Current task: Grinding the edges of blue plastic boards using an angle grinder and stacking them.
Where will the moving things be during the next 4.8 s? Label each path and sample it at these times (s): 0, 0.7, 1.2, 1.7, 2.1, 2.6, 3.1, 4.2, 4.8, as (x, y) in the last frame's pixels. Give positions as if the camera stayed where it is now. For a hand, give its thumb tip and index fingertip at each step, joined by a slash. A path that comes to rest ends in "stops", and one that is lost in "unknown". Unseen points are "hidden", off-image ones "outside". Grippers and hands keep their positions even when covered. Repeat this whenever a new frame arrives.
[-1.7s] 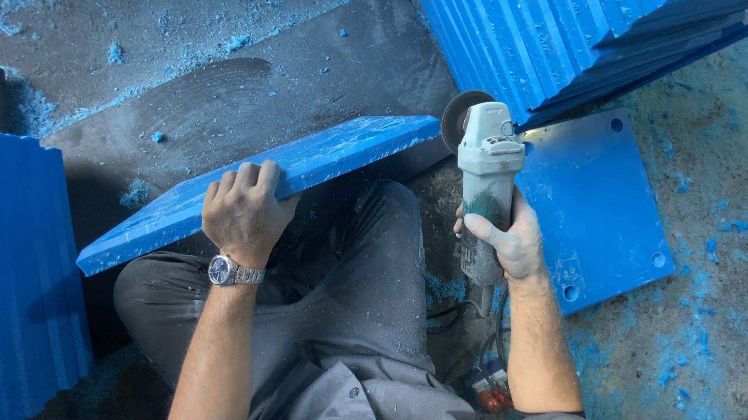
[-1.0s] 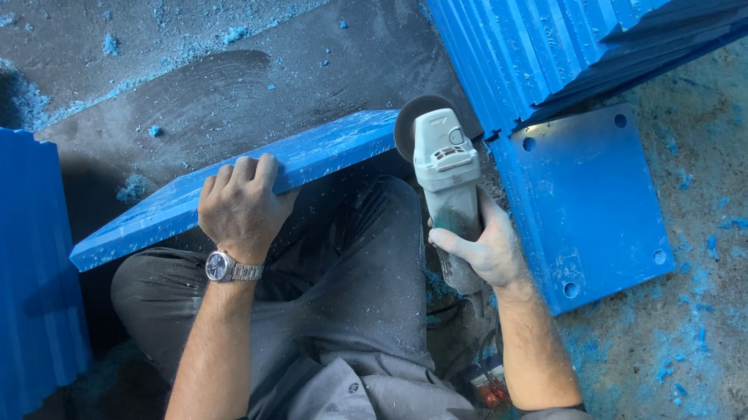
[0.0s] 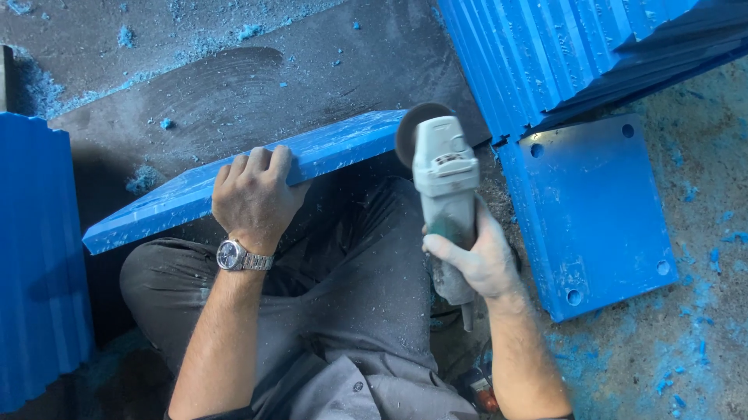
blue plastic board with corner holes: (294, 157) (294, 162) (300, 157) (298, 161) (303, 157) (278, 161) (251, 175) (259, 170) (282, 165)
grey angle grinder: (446, 198) (403, 208) (505, 204) (413, 230) (506, 196) (458, 197) (317, 232) (405, 209) (262, 263)
left hand: (312, 172)/(281, 163) (311, 171)/(279, 159) (311, 173)/(283, 157) (308, 170)/(283, 166) (310, 170)/(285, 163) (238, 200)/(182, 187) (189, 213)/(102, 204) (174, 218)/(101, 214) (167, 219)/(101, 217)
right hand: (432, 238)/(446, 199) (398, 254)/(414, 206) (484, 229)/(492, 194) (408, 263)/(406, 223) (492, 213)/(492, 189) (442, 217)/(448, 183) (311, 268)/(324, 221) (379, 236)/(387, 204) (250, 306)/(263, 253)

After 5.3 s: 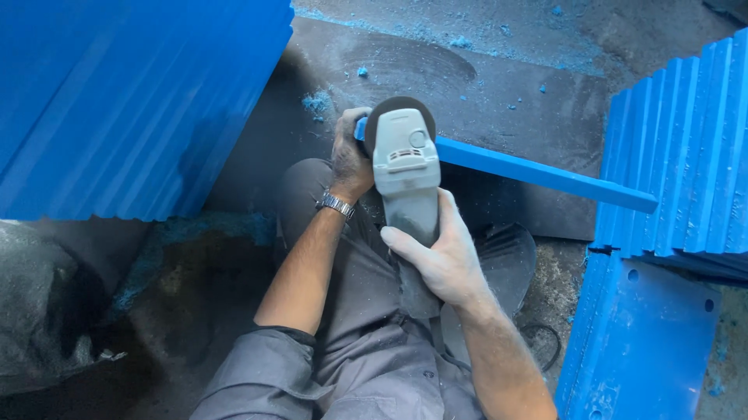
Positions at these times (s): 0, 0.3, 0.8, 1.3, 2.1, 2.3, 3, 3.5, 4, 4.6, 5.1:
blue plastic board with corner holes: (497, 163) (509, 167) (497, 162) (505, 172) (490, 172) (488, 177) (624, 124) (595, 147) (598, 182) (554, 175) (554, 178)
grey angle grinder: (408, 201) (464, 222) (450, 221) (392, 227) (663, 303) (683, 344) (648, 369) (671, 374) (695, 361) (709, 319) (698, 314)
left hand: (394, 144)/(369, 113) (399, 151)/(370, 115) (400, 149)/(370, 114) (393, 149)/(378, 123) (401, 153)/(385, 126) (401, 161)/(387, 128) (677, 76)/(679, 47) (703, 187)/(723, 176) (531, 174)/(549, 148) (482, 170)/(473, 137) (483, 173)/(477, 139)
right hand: (391, 234)/(417, 192) (435, 244)/(454, 211) (424, 248)/(443, 214) (376, 257)/(388, 217) (675, 303)/(642, 291) (695, 345)/(660, 327) (655, 372)/(635, 352) (661, 385)/(655, 353) (679, 365)/(671, 338) (685, 319)/(689, 304) (674, 315)/(680, 299)

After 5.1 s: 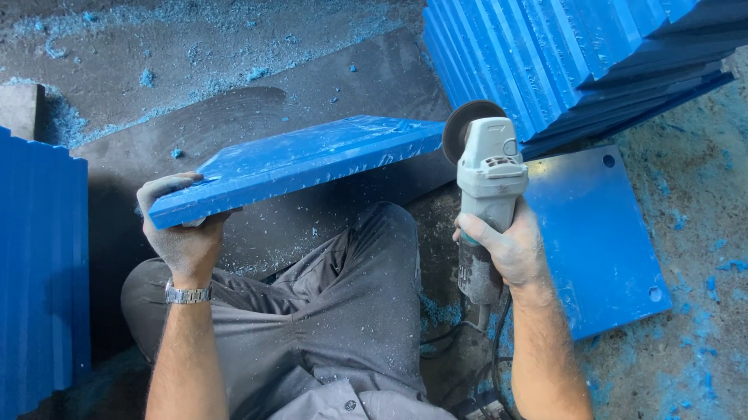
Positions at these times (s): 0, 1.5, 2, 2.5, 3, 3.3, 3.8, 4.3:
blue plastic board with corner holes: (307, 160) (300, 160) (305, 158) (302, 160) (301, 158) (315, 155) (268, 169) (293, 162)
grey angle grinder: (486, 202) (376, 226) (454, 207) (424, 220) (441, 221) (310, 254) (325, 250) (367, 246)
left hand: (239, 202)/(187, 186) (244, 197)/(189, 182) (250, 201)/(189, 180) (242, 198)/(185, 180) (244, 198)/(183, 181) (238, 196)/(179, 179) (229, 200)/(180, 185) (222, 201)/(176, 181)
right hand: (463, 220)/(474, 194) (363, 261)/(380, 213) (439, 224)/(450, 199) (403, 241)/(419, 208) (412, 237)/(425, 207) (301, 291)/(322, 236) (304, 282)/(327, 233) (334, 269)/(350, 233)

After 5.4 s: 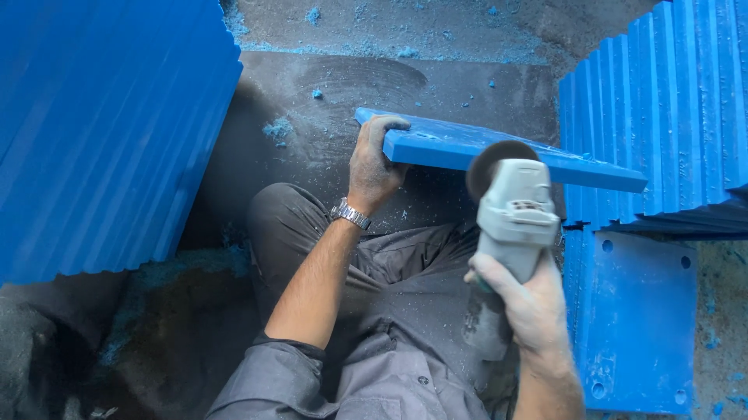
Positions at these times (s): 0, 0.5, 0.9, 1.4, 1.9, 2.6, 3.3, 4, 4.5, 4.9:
blue plastic board with corner holes: (473, 145) (503, 151) (499, 151) (502, 159) (549, 106) (491, 104) (498, 143) (488, 152) stops
grey angle grinder: (508, 247) (485, 266) (466, 256) (690, 297) (633, 317) (642, 298) (666, 254) (657, 242) (588, 222) (625, 238)
left hand: (411, 158)/(403, 122) (413, 159)/(408, 129) (425, 167)/(408, 132) (413, 158)/(418, 136) (506, 94)/(491, 60) (606, 119)/(628, 108) (459, 154)/(431, 128) (432, 156)/(401, 131) stops
right hand: (476, 261)/(495, 234) (481, 286)/(477, 249) (463, 275)/(457, 243) (710, 289)/(666, 278) (654, 311)/(617, 304) (655, 297)/(629, 282) (661, 258)/(647, 243) (647, 240)/(643, 228) (575, 232)/(579, 215) (613, 241)/(611, 229)

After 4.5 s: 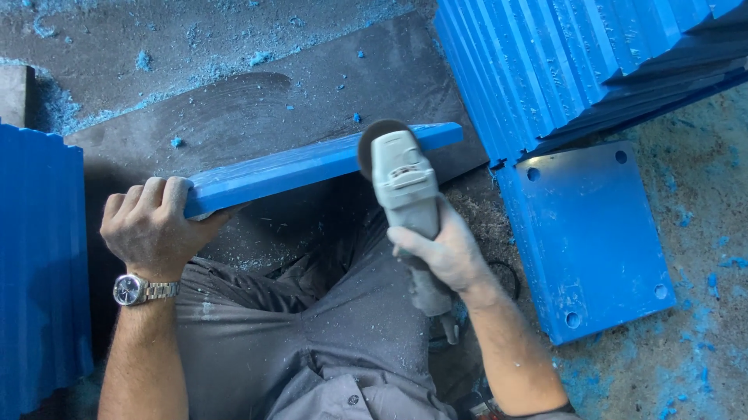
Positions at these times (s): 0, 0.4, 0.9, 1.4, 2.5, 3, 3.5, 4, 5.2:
grey angle grinder: (409, 212) (455, 211) (500, 206) (473, 212) (360, 231) (298, 257) (193, 274) (209, 279) (264, 297)
left hand: (236, 205)/(177, 205) (237, 208)/(178, 205) (236, 207)/(176, 202) (209, 205)/(167, 187) (202, 207)/(150, 197) (194, 207)/(143, 197) (189, 209)/(146, 200) (195, 210)/(151, 199) (208, 216)/(163, 205)
right hand: (393, 234)/(404, 204) (438, 223)/(445, 203) (485, 210)/(483, 193) (463, 220)/(463, 199) (336, 252)/(350, 220) (271, 281)/(287, 244) (184, 314)/(204, 262) (194, 316)/(214, 265) (248, 318)/(259, 284)

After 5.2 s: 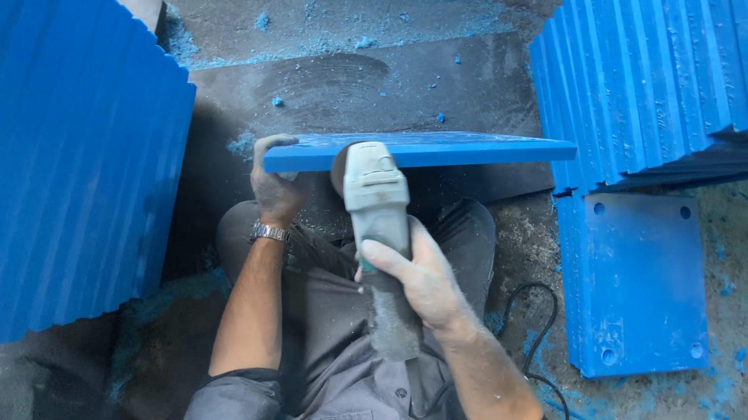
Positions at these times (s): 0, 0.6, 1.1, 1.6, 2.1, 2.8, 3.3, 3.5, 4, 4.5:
blue plastic board with corner holes: (415, 148) (421, 157) (451, 92) (488, 85) (527, 88) (506, 109) (504, 110) (505, 110) (524, 118) (475, 199)
grey angle grinder: (380, 236) (635, 267) (596, 298) (591, 297) (574, 297) (553, 275) (540, 267) (541, 267) (547, 268) hidden
left hand: (320, 161)/(290, 139) (331, 170)/(308, 145) (406, 67)/(375, 30) (638, 62)/(639, 52) (529, 85)/(529, 41) (433, 110)/(429, 80) (416, 116)/(419, 87) (414, 118)/(417, 90) (443, 133)/(431, 99) (383, 245)/(383, 217)
right hand: (368, 248)/(370, 226) (656, 254)/(620, 246) (609, 288)/(585, 283) (603, 290)/(582, 281) (583, 296)/(564, 283) (529, 304)/(570, 277) (525, 297)/(542, 268) (522, 295)/(539, 267) (522, 282)/(541, 272) (609, 228)/(559, 211)

